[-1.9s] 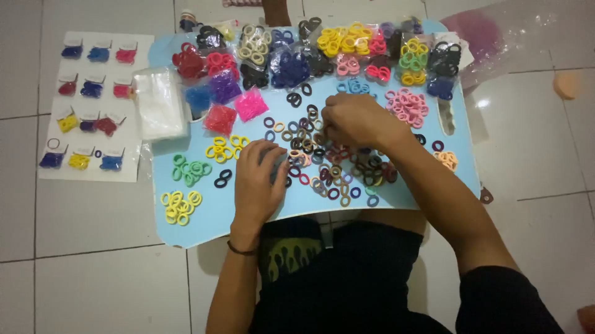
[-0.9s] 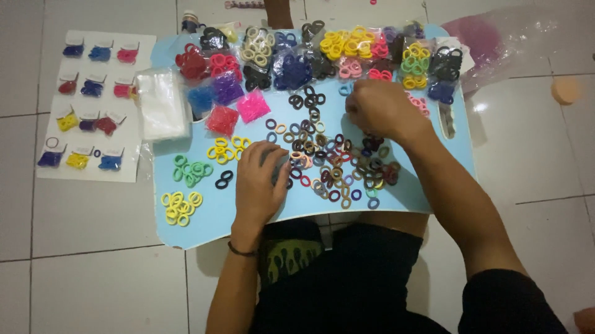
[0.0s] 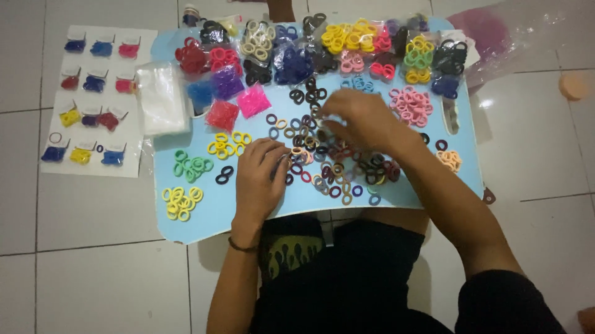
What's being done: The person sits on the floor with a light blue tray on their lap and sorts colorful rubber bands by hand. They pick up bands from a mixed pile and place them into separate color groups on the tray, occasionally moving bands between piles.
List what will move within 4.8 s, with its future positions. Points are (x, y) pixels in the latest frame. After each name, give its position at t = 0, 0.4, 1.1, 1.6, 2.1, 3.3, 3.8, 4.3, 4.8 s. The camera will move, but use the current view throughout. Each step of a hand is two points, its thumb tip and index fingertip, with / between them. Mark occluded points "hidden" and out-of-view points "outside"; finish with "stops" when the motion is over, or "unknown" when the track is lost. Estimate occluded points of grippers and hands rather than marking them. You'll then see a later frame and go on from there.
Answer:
peach rubber band: hidden hidden hidden hidden hidden hidden (299, 155) (295, 152) (318, 160)
olive brown rubber band: hidden hidden (287, 128) (284, 100) (283, 110) stops
left hand: (288, 159)/(291, 149) (294, 163)/(292, 150) (274, 156)/(277, 149) (270, 154)/(275, 149) (271, 155)/(275, 147) (270, 156)/(274, 146) (292, 161)/(297, 152) (298, 161)/(294, 155) (320, 171)/(315, 162)
right hand: (330, 123)/(327, 118) (320, 142)/(323, 140) (295, 134)/(293, 128) (285, 109)/(293, 104) (295, 136)/(298, 133) (297, 128)/(298, 126) (402, 131)/(404, 125) (457, 178)/(458, 171) (454, 180)/(457, 171)

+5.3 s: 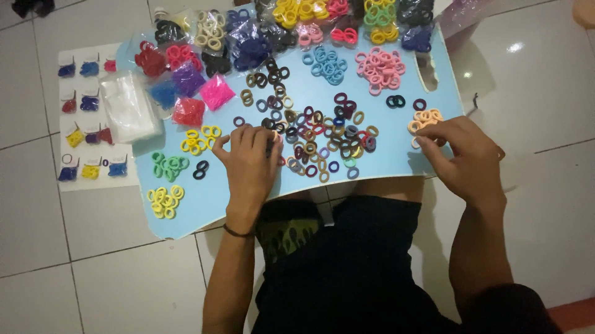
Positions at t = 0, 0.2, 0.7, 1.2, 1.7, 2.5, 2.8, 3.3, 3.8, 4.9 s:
peach rubber band: (276, 136) (277, 138) (280, 137) (293, 140) (427, 119) hidden hidden hidden hidden hidden
cream rubber band: hidden hidden hidden hidden hidden hidden hidden (286, 115) (334, 155) hidden
left hand: (281, 140)/(273, 137) (280, 143)/(274, 138) (279, 139)/(277, 137) (295, 150)/(291, 139) (282, 128)/(281, 122) (283, 111)/(280, 105) (281, 112)/(280, 104) (286, 121)/(284, 113) (331, 161)/(330, 150) (254, 156)/(249, 151)
right hand: (421, 140)/(423, 134) (417, 142)/(420, 132) (352, 140)/(351, 135) (302, 148)/(301, 138) (431, 124)/(441, 115) (437, 125)/(446, 118) (444, 122)/(450, 110) (455, 125)/(458, 120) (344, 160)/(347, 150) (453, 129)/(457, 117)

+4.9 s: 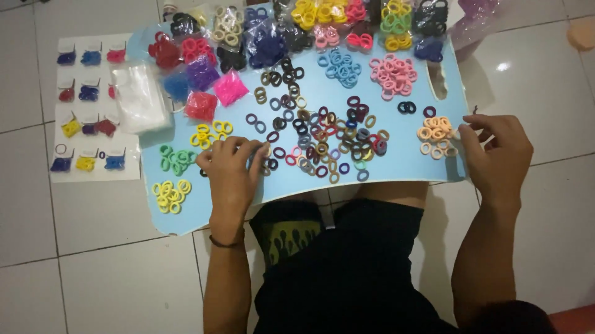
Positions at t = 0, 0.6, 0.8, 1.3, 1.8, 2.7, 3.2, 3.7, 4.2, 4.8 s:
pale peach rubber band: (267, 150) (269, 152) (273, 151) (363, 181) (454, 131) hidden hidden hidden hidden hidden
dark brown rubber band: hidden hidden hidden hidden hidden (321, 105) (293, 82) (266, 74) hidden hidden
left hand: (266, 150)/(261, 144) (273, 155)/(268, 152) (276, 157)/(269, 153) (360, 186)/(357, 184) (281, 144)/(277, 136) (264, 137)/(267, 121) (255, 132)/(257, 117) (254, 134)/(256, 116) (261, 130)/(261, 108) (273, 121)/(272, 116)
right hand: (464, 131)/(468, 120) (465, 129)/(470, 121) (462, 130)/(465, 123) (365, 190)/(361, 177) (458, 132)/(461, 126) (334, 95)/(327, 89) (296, 88)/(296, 80) (270, 77)/(268, 70) (317, 54)/(310, 44) (315, 69)/(307, 60)

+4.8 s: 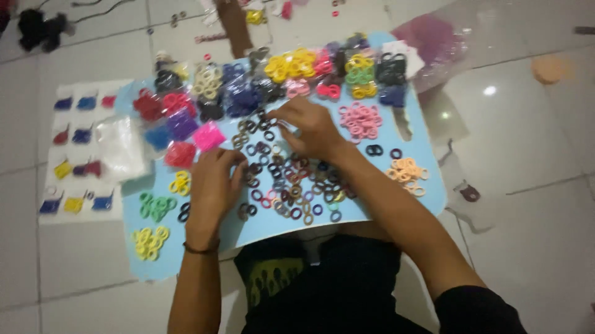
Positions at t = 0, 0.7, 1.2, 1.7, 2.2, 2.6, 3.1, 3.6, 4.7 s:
dark rubber band: hidden hidden hidden hidden (263, 141) (262, 139) (258, 129) (265, 122) hidden
left hand: (244, 166)/(244, 162) (263, 159)/(258, 157) (263, 151)/(257, 149) (271, 162)/(266, 159) (262, 147)/(262, 146) (258, 144)/(260, 141) (259, 136)/(258, 127) (269, 129)/(262, 124) (255, 175)/(246, 172)
right hand: (279, 122)/(270, 114) (265, 141)/(268, 140) (277, 127)/(276, 122) (276, 123)/(274, 121) (270, 131)/(266, 124) (266, 143)/(264, 136) (278, 117)/(274, 109) (283, 110)/(280, 105) (285, 108)/(280, 106)

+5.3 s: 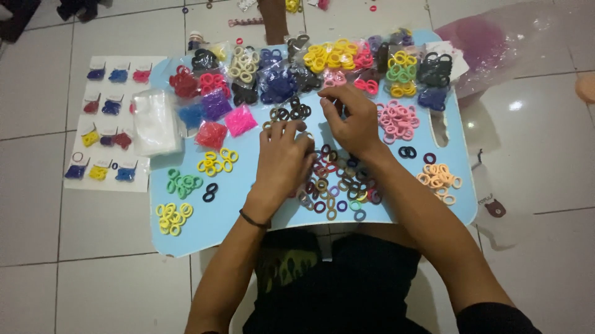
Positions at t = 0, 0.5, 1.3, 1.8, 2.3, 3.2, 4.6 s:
left hand: (312, 157)/(307, 151) (308, 147)/(302, 143) (304, 147)/(301, 145) (302, 144)/(298, 142) (298, 122)/(294, 117) (299, 146)/(296, 143) (276, 177)/(270, 152)
right hand: (323, 98)/(320, 95) (325, 98)/(320, 95) (326, 99)/(320, 96) (324, 100)/(320, 96) (327, 100)/(321, 96) (326, 100)/(321, 97) (300, 127)/(297, 123)

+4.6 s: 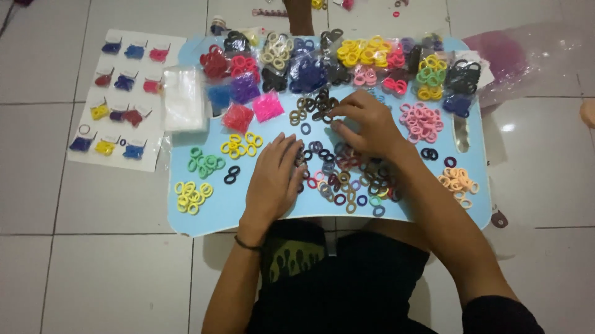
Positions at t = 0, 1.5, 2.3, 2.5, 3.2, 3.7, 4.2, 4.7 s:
gray-blue rubber band: hidden (370, 141) (417, 145) hidden hidden hidden hidden hidden
slate blue rubber band: hidden hidden hidden (329, 163) (369, 165) (416, 147) hidden hidden
left hand: (306, 166)/(301, 141) (308, 169)/(311, 157) (326, 167)/(321, 165) (327, 164)/(324, 157) (341, 171)/(345, 162) (292, 163)/(296, 154) (299, 166)/(299, 154) (296, 166)/(297, 156)
right hand: (334, 119)/(332, 115) (371, 147)/(370, 143) (420, 150)/(420, 147) (404, 160)/(406, 156) (367, 172)/(374, 161) (415, 155)/(413, 141) (387, 169)/(383, 160) (385, 164)/(383, 157)

